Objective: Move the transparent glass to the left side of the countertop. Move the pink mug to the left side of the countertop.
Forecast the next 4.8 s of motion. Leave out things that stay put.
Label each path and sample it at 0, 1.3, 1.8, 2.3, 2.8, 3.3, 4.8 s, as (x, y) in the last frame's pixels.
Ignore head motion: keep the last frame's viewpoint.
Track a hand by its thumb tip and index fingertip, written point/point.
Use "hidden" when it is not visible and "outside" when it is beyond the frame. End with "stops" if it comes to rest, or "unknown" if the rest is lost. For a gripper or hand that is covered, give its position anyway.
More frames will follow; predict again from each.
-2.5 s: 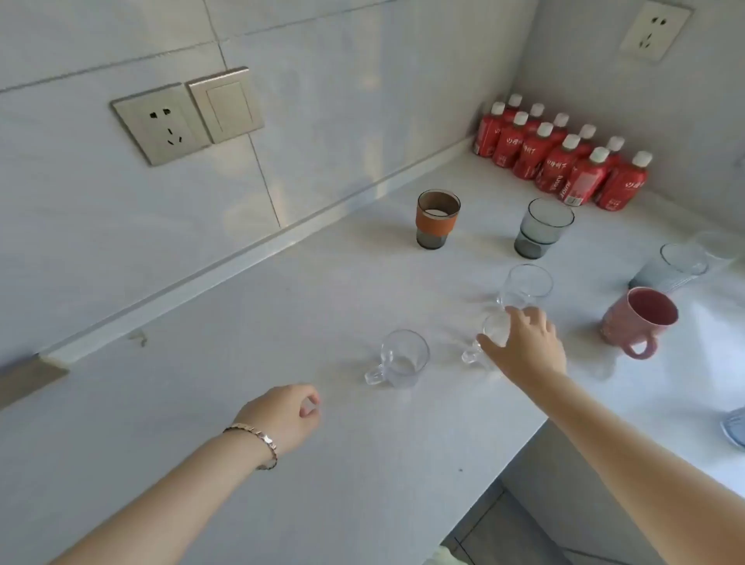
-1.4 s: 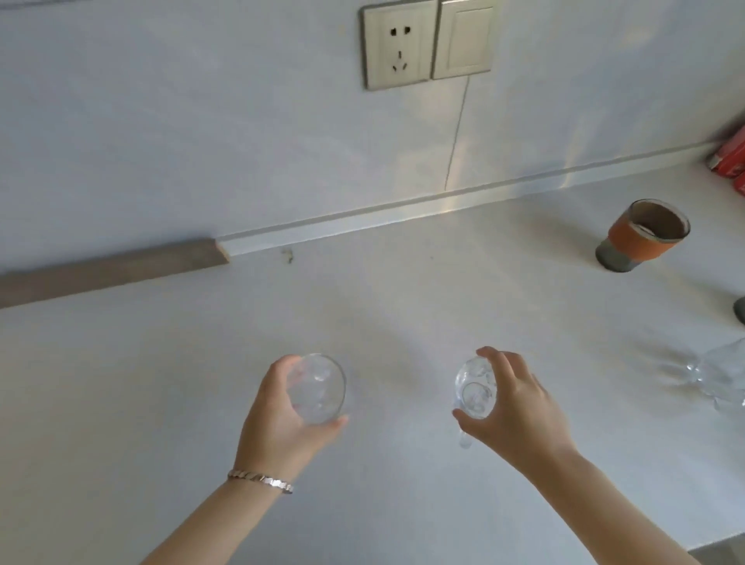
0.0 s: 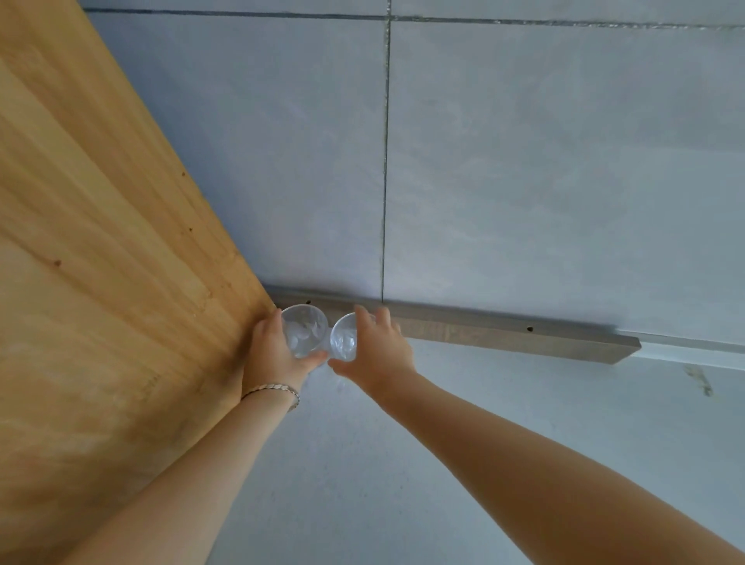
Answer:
clear glass mug: outside outside outside outside outside outside (429, 348)
left hand: (331, 357)/(293, 325) outside unknown

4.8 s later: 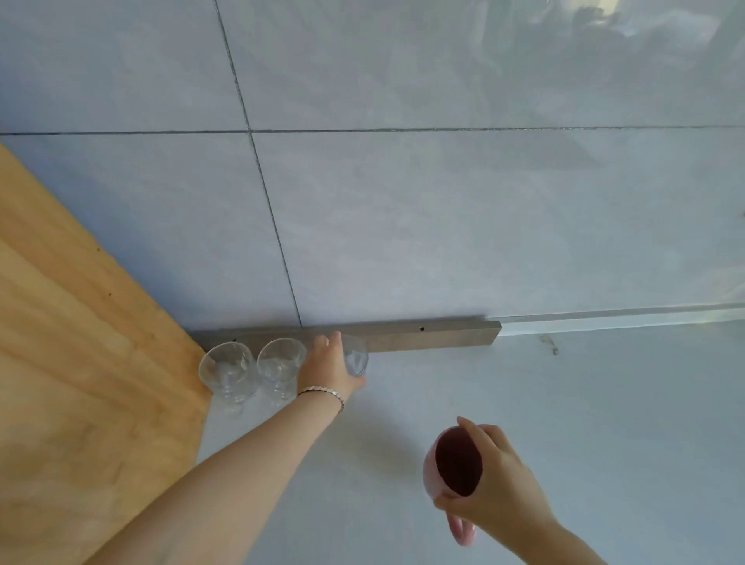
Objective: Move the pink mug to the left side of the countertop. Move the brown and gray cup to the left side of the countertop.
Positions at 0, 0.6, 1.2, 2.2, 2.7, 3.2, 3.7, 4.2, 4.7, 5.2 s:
pink mug: (454, 468) (392, 353) (397, 359) stops
brown cup with orange band: outside outside outside outside outside outside outside outside outside (332, 545)
gray glass cup: outside outside outside outside outside outside outside outside (542, 445) (454, 352)
left hand: (367, 377)/(340, 339) (352, 416)/(346, 368) (567, 466)/(577, 481) outside outside outside outside outside outside (382, 562)/(302, 483)
right hand: (432, 495)/(455, 408) (375, 372)/(402, 321) (741, 556)/(733, 532) outside outside outside outside outside (533, 476)/(531, 385) (433, 367)/(461, 311)

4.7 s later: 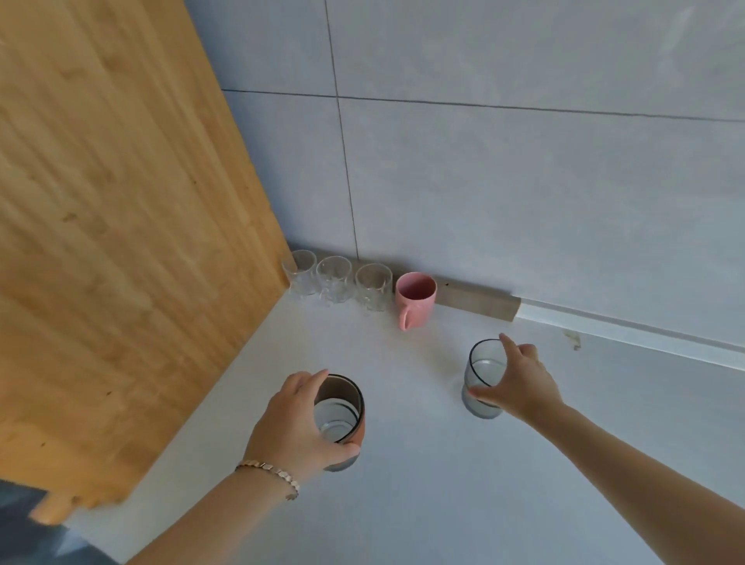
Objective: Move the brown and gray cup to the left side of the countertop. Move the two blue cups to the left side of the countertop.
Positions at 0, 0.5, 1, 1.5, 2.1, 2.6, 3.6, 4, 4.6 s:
brown cup with orange band: (338, 419) (311, 369) (273, 325) (275, 315) hidden hidden hidden hidden hidden
gray glass cup: (488, 377) (458, 304) stops
left hand: (361, 436)/(330, 362) (330, 375)/(305, 318) (280, 329)/(271, 293) (275, 326)/(269, 283) (552, 481)/(551, 474) outside unknown
right hand: (466, 389)/(501, 334) (434, 306)/(477, 273) (422, 379)/(436, 363) (391, 402)/(402, 393) outside unknown

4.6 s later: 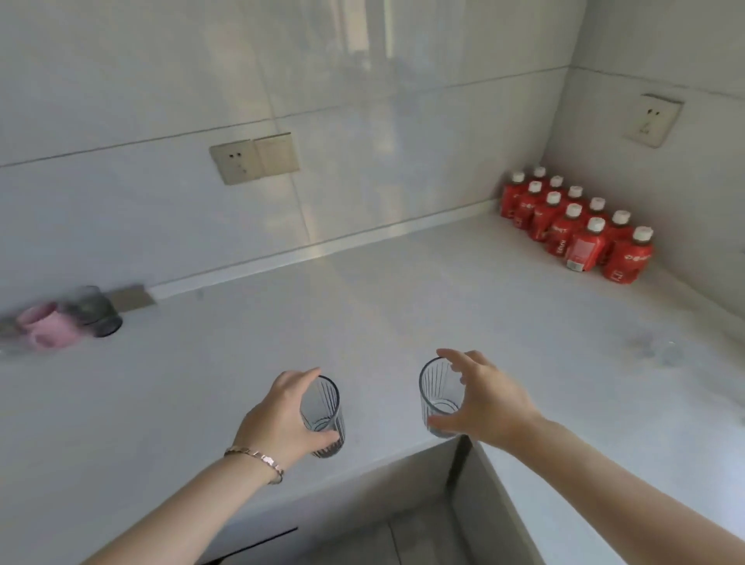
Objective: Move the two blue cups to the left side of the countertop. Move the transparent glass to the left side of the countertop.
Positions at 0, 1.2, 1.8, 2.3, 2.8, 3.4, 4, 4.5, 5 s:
blue ribbed glass: (322, 415) outside outside outside outside stops
blue ribbed glass: (443, 396) outside outside outside stops
clear glass mug: (659, 347) (659, 347) (659, 347) (659, 347) (659, 347) (659, 347) (659, 347) (679, 336) (633, 325)
left hand: (341, 429)/(321, 363) outside outside outside (6, 361)/(26, 356) (329, 388)/(328, 392) (591, 343)/(593, 329) (683, 351)/(681, 311) (632, 337)/(643, 302)
right hand: (424, 416)/(432, 343) outside outside outside (67, 403)/(102, 389) (464, 542)/(487, 524) (697, 474)/(703, 473) (695, 419)/(716, 427) outside

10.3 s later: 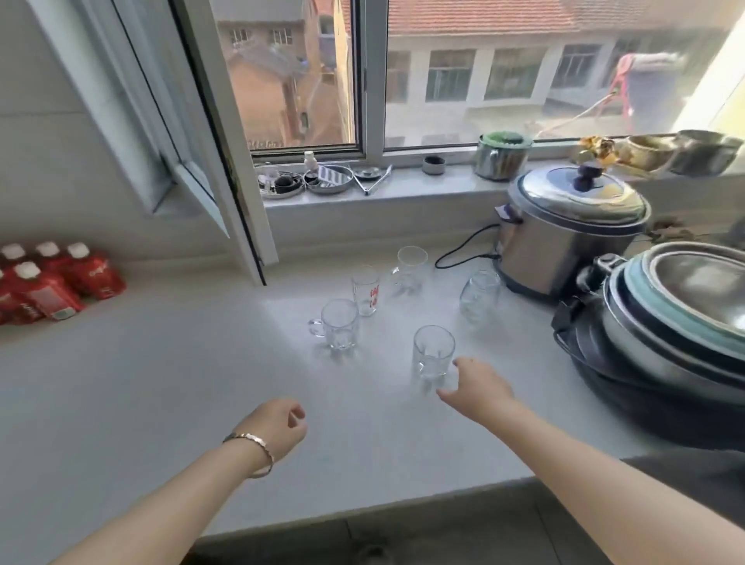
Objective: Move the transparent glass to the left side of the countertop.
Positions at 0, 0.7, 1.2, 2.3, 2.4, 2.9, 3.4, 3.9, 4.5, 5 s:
clear glass mug: (339, 325) (343, 331) (373, 355) hidden hidden hidden hidden hidden hidden hidden
clear glass mug: (432, 353) (444, 349) (451, 336) outside hidden hidden hidden hidden hidden hidden
left hand: (303, 419)/(303, 412) (351, 338)/(353, 301) (396, 357)/(364, 329) unknown
right hand: (438, 384)/(454, 363) (434, 354)/(442, 323) (451, 345)/(441, 312) unknown

